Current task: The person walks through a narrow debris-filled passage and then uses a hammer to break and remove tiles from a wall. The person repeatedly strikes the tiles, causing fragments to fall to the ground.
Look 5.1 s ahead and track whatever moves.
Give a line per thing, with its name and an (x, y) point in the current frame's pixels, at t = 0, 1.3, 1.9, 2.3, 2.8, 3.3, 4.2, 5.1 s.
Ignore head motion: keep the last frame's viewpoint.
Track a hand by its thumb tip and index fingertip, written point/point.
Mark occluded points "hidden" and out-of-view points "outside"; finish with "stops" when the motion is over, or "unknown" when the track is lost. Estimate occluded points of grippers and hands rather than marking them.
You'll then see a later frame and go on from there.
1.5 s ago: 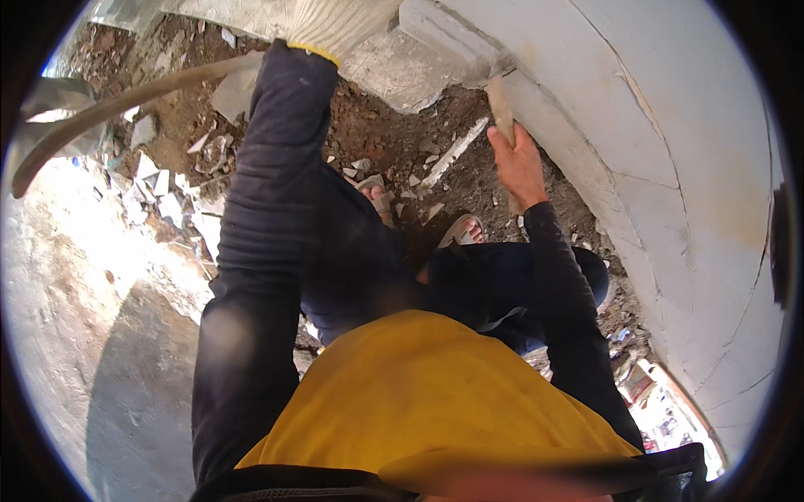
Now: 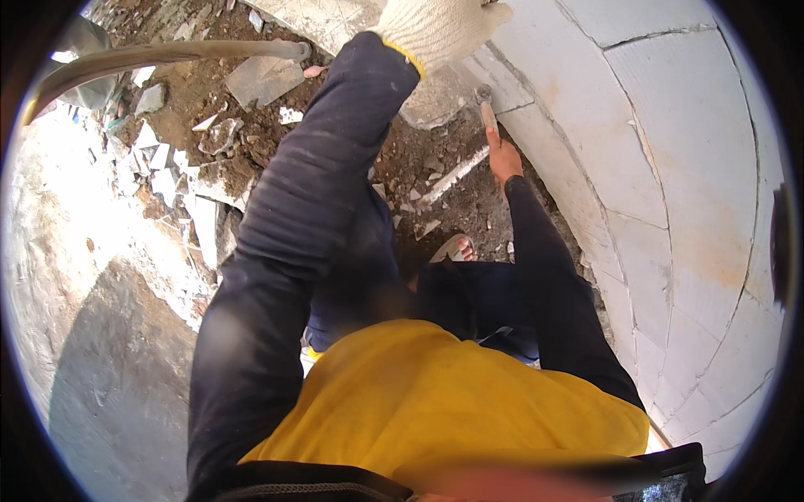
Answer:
wooden-handled hammer: (489, 120) (506, 117) (478, 134) (446, 104) (493, 146) (482, 133) (481, 132) (462, 175)
steel chisel: hidden hidden (460, 1) (424, 2) outside (442, 2) (460, 1) (464, 33)
left hand: (504, 0)/outside (503, 8)/outside (469, 17)/(451, 7) (441, 22)/(425, 11) (464, 21)/(449, 15) (454, 24)/(443, 11) (464, 11)/(453, 10) (477, 42)/(462, 39)
right hand: (490, 125)/(492, 146) (503, 141)/(497, 154) (475, 148)/(474, 160) (445, 118)/(458, 123) (493, 160)/(478, 180) (484, 140)/(472, 168) (482, 129)/(471, 161) (448, 187)/(453, 192)

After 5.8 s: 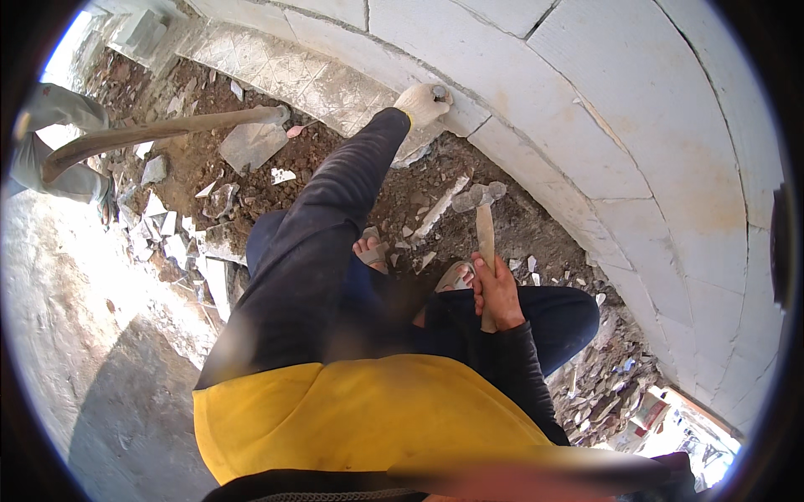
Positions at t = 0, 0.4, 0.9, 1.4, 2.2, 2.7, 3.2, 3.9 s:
wooden-handled hammer: (485, 233) (488, 231) (475, 230) (496, 198) (509, 104) (490, 122) (572, 90) (509, 100)
steel chisel: (438, 94) (430, 85) (416, 80) (441, 99) (444, 96) (434, 90) (444, 95) (447, 94)
left hand: (446, 107)/(447, 102) (438, 99)/(436, 94) (432, 96)/(430, 94) (442, 110)/(446, 102) (448, 108)/(445, 102) (439, 105)/(441, 99) (446, 106)/(447, 102) (450, 105)/(444, 102)
right hand: (478, 260)/(472, 261) (480, 257)/(475, 258) (470, 258)/(467, 263) (488, 226)/(480, 236) (498, 139)/(488, 159) (491, 145)/(483, 174) (513, 124)/(506, 132) (491, 127)/(496, 140)

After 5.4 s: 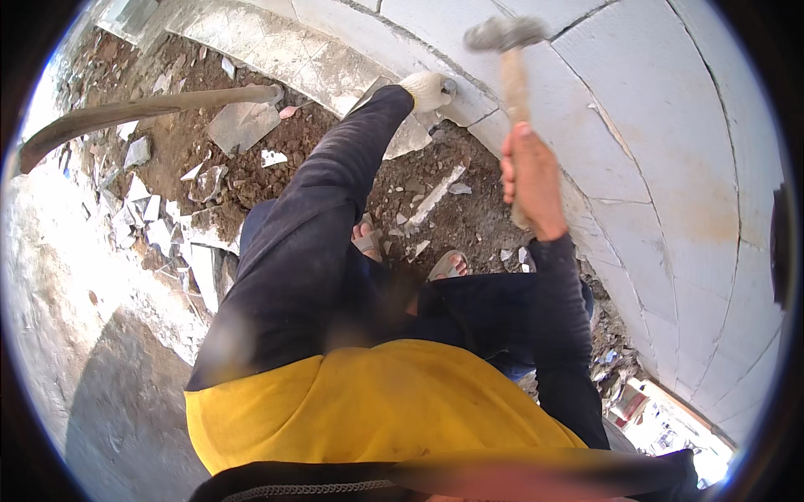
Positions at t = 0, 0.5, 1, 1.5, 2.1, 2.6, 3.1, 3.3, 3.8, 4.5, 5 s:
wooden-handled hammer: (515, 90) (481, 108) (574, 111) (686, 130) (663, 104) (563, 72) (478, 107) (602, 66) (501, 137) (516, 175) (512, 175)
steel chisel: (446, 88) (449, 86) (452, 90) (450, 88) (451, 85) (449, 86) (448, 82) (448, 86) (441, 131) (417, 92) (414, 68)
left hand: (448, 98)/(450, 92) (449, 104)/(443, 98) (450, 101)/(445, 95) (451, 98)/(450, 92) (450, 95)/(448, 90) (451, 96)/(449, 90) (449, 96)/(447, 90) (449, 98)/(448, 91) (438, 135)/(440, 133) (435, 101)/(430, 99) (426, 87)/(424, 83)
right hand: (523, 123)/(506, 153) (486, 132)/(483, 163) (546, 128)/(519, 131) (679, 161)/(600, 112) (657, 122)/(583, 107) (573, 105)/(539, 135) (493, 128)/(485, 162) (578, 101)/(539, 127) (505, 159)/(492, 190) (517, 193)/(498, 218) (510, 197)/(494, 221)

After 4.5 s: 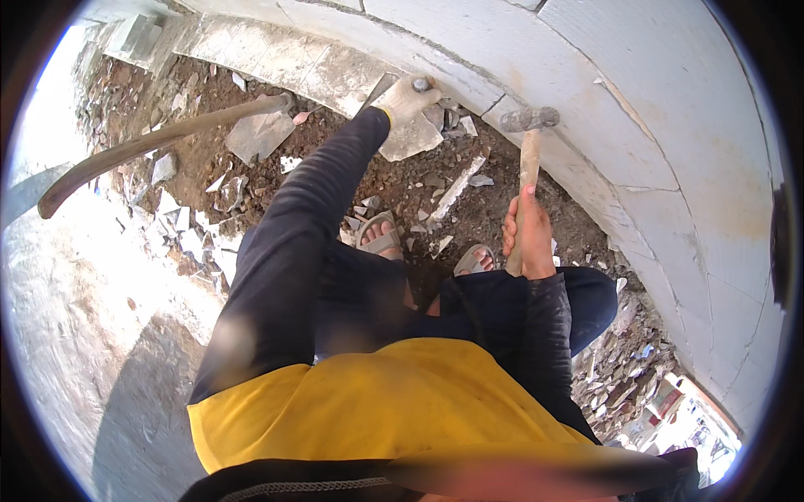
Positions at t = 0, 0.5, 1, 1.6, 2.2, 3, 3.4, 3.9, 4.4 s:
wooden-handled hammer: (529, 166) (525, 166) (506, 150) (437, 73) (476, 85) (516, 31) outside (433, 56) (439, 73)
steel chisel: (421, 85) (415, 61) (413, 54) (425, 51) (409, 58) (419, 58) (422, 54) stops
left hand: (440, 93)/(436, 91) (429, 79)/(428, 75) (424, 66)/(427, 63) (435, 65)/(437, 57) (417, 72)/(421, 68) (426, 72)/(427, 66) (428, 67)/(423, 65) stops
right hand: (531, 185)/(513, 213) (524, 189)/(510, 216) (512, 175)/(501, 205) (452, 98)/(458, 135) (484, 108)/(481, 145) (471, 69)/(474, 86) (518, 28)/(488, 70) (453, 77)/(454, 113) (454, 84)/(456, 111)

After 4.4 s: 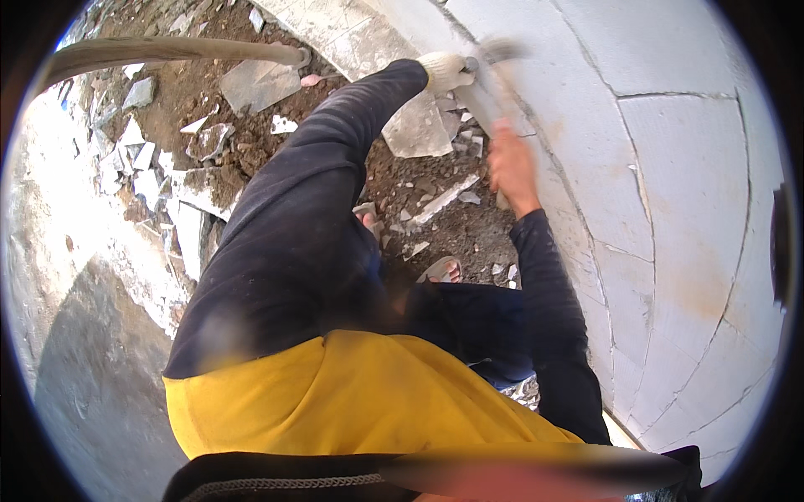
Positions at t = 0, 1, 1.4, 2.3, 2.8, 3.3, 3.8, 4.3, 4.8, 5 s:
wooden-handled hammer: (505, 100) (514, 153) (489, 207) (525, 133) (507, 144) (480, 194) (473, 199) (461, 153) (458, 132) (457, 157)
steel chisel: (469, 65) (453, 84) (443, 78) (468, 90) (448, 100) (423, 69) (397, 111) (343, 107) (353, 106) (344, 113)
large beige broken tile piece: (417, 128) (417, 128) (417, 128) (417, 128) (417, 128) (414, 131) (403, 149) (383, 169) stops
grey mortar chunk: hidden hidden hidden hidden hidden (449, 132) (449, 132) (449, 132) (449, 132) (436, 148)
left hand: (469, 81)/(462, 74) (466, 96)/(459, 90) (464, 93)/(460, 89) (486, 105)/(481, 99) (465, 116)/(458, 110) (456, 85)/(453, 86) (428, 113)/(427, 110) (383, 100)/(382, 103) (387, 101)/(389, 101) (381, 106)/(382, 107)
right hand: (518, 118)/(504, 139) (514, 176)/(494, 200) (490, 224)/(472, 247) (526, 157)/(507, 183) (507, 167)/(490, 193) (480, 209)/(465, 234) (475, 215)/(461, 241) (456, 164)/(449, 192) (456, 146)/(451, 174) (458, 169)/(452, 199)

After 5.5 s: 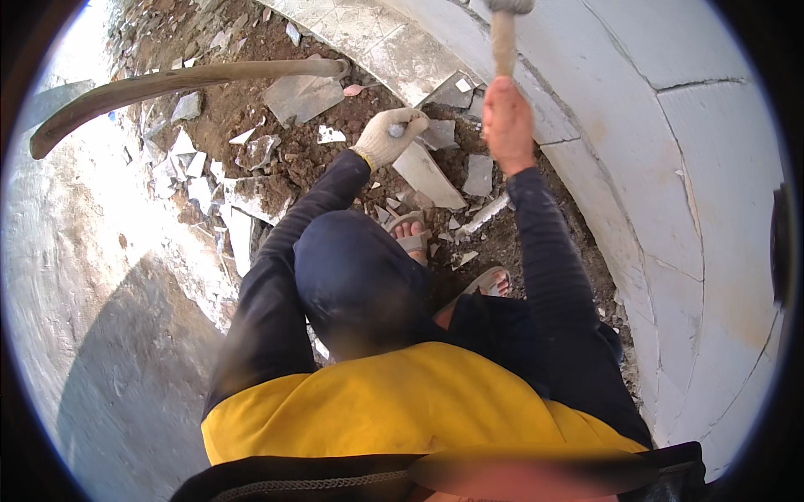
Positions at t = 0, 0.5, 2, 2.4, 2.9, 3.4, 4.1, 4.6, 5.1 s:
wooden-handled hammer: (502, 53) (493, 72) (517, 207) (518, 205) (516, 205) (514, 207) (489, 206) (516, 211) (516, 208)
steel chisel: (397, 129) (389, 125) (421, 46) (427, 134) (437, 107) (437, 88) (424, 83) (415, 80) (414, 102)
left hand: (423, 127)/(423, 125) (415, 121)/(415, 118) (443, 47)/(437, 62) (456, 116)/(450, 109) (458, 84)/(446, 90) (458, 83)/(447, 88) (445, 103)/(439, 103) (441, 77)/(441, 89) (448, 93)/(448, 103)
right hand: (494, 96)/(489, 116) (495, 102)/(486, 134) (516, 216)/(508, 238) (515, 216)/(507, 239) (513, 216)/(505, 240) (512, 219)/(502, 244) (485, 222)/(476, 223) (513, 220)/(508, 243) (512, 218)/(506, 242)

